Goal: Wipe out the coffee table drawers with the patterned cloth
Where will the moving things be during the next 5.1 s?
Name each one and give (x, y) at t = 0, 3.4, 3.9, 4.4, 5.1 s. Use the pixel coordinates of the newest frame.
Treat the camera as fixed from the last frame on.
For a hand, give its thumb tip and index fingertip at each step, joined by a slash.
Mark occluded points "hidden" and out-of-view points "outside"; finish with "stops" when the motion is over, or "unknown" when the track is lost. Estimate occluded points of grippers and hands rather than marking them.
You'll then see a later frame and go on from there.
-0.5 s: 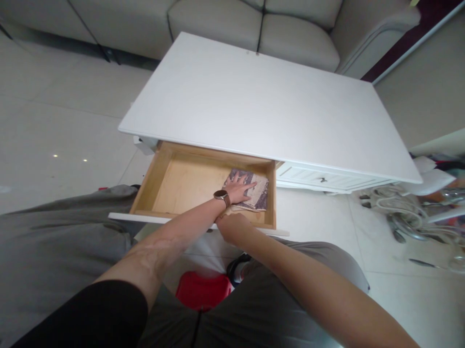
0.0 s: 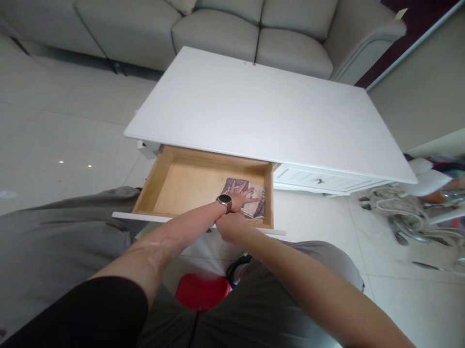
patterned cloth: (245, 197) (131, 203) (135, 210) (182, 214) (168, 210)
wooden drawer with white front: (207, 189) (219, 193) (218, 193) stops
left hand: (243, 215)/(258, 199) (126, 204)/(137, 205) (149, 216)/(148, 211) (191, 219)/(190, 214) (174, 216)/(171, 210)

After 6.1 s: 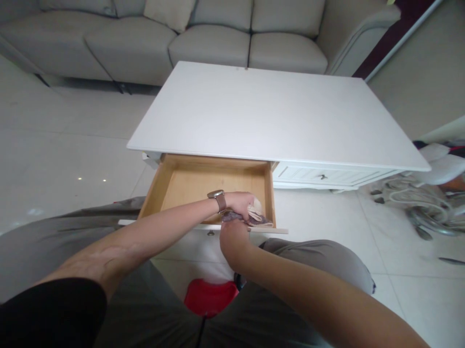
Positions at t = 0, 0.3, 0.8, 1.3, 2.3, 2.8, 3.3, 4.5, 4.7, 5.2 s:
patterned cloth: (249, 215) (263, 216) (302, 181) (279, 192) (217, 181) (244, 175) (241, 177) (212, 166) (208, 164) (260, 181)
left hand: (247, 223)/(252, 217) (259, 224)/(259, 215) (297, 198)/(301, 190) (274, 201)/(279, 199) (216, 187)/(221, 180) (248, 173)/(246, 171) (242, 180)/(247, 175) unknown

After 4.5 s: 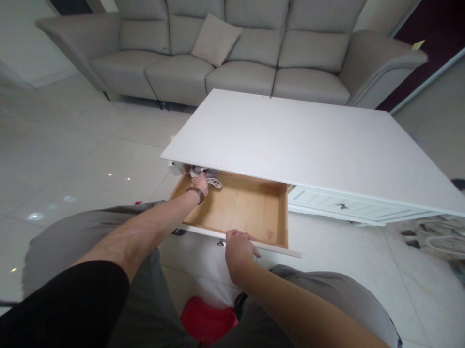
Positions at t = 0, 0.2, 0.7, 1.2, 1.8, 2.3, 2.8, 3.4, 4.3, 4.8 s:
patterned cloth: (229, 181) (225, 179) (274, 202) (203, 190) (264, 202) (251, 218) (228, 216) (202, 214) (202, 214) (220, 202)
right hand: (236, 243)/(235, 231) (236, 242)/(235, 231) (236, 242)/(235, 234) (235, 247)/(234, 234) (232, 256)/(233, 246) (233, 248)/(232, 240) stops

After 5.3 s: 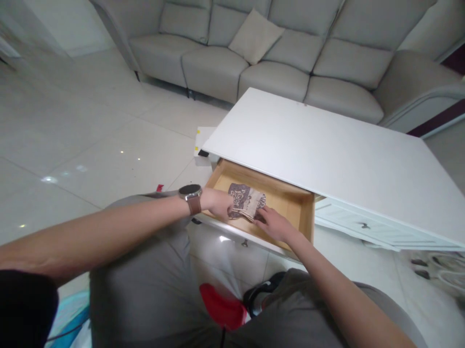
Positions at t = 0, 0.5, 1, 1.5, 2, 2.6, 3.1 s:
patterned cloth: (246, 202) (237, 198) (218, 183) (220, 184) (236, 188) (236, 190) (235, 182)
right hand: (255, 222)/(255, 217) (233, 207)/(231, 190) (220, 179)/(222, 168) (225, 196)/(217, 184) (238, 196)/(233, 185) (236, 200)/(234, 187) (231, 188)/(225, 187)

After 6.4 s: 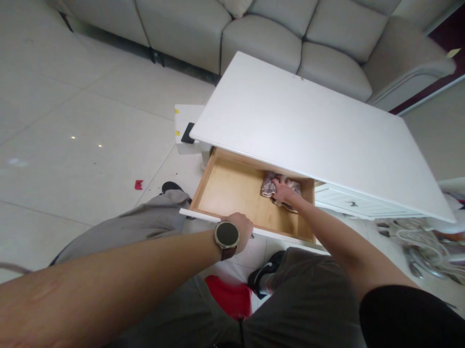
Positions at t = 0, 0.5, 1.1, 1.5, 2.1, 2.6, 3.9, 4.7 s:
patterned cloth: (280, 189) (267, 207) (236, 184) (309, 212) (302, 209) (243, 181) (313, 204) (312, 202)
wooden drawer with white front: (255, 196) (254, 196) (259, 195) (261, 188) (261, 181) stops
right hand: (272, 195)/(271, 182) (266, 216)/(257, 203) (237, 188)/(230, 176) (304, 212)/(293, 200) (294, 207)/(291, 194) (233, 187)/(231, 173) (310, 209)/(309, 195) (306, 207)/(309, 192)

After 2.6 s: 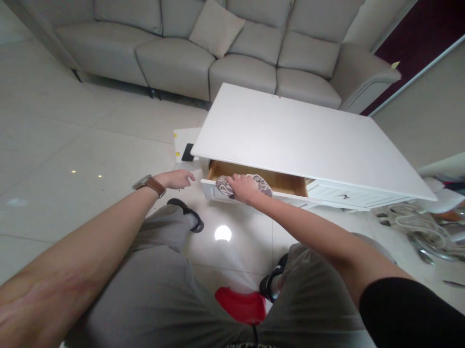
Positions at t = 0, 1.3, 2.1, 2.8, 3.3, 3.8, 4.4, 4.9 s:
patterned cloth: (242, 187) (308, 200) (307, 198) (307, 197) (307, 197) (311, 198) (306, 196) (270, 185)
left hand: (189, 186)/(196, 181) (222, 183)/(209, 186) (221, 180)/(207, 184) (221, 180)/(208, 183) (219, 179)/(208, 183) (217, 177)/(208, 178) (217, 179)/(208, 181) (215, 174)/(210, 177)
right hand: (234, 192)/(230, 181) (306, 205)/(303, 192) (302, 203)/(303, 189) (301, 203)/(303, 189) (302, 202)/(303, 188) (306, 198)/(310, 187) (303, 197)/(302, 187) (260, 193)/(261, 180)

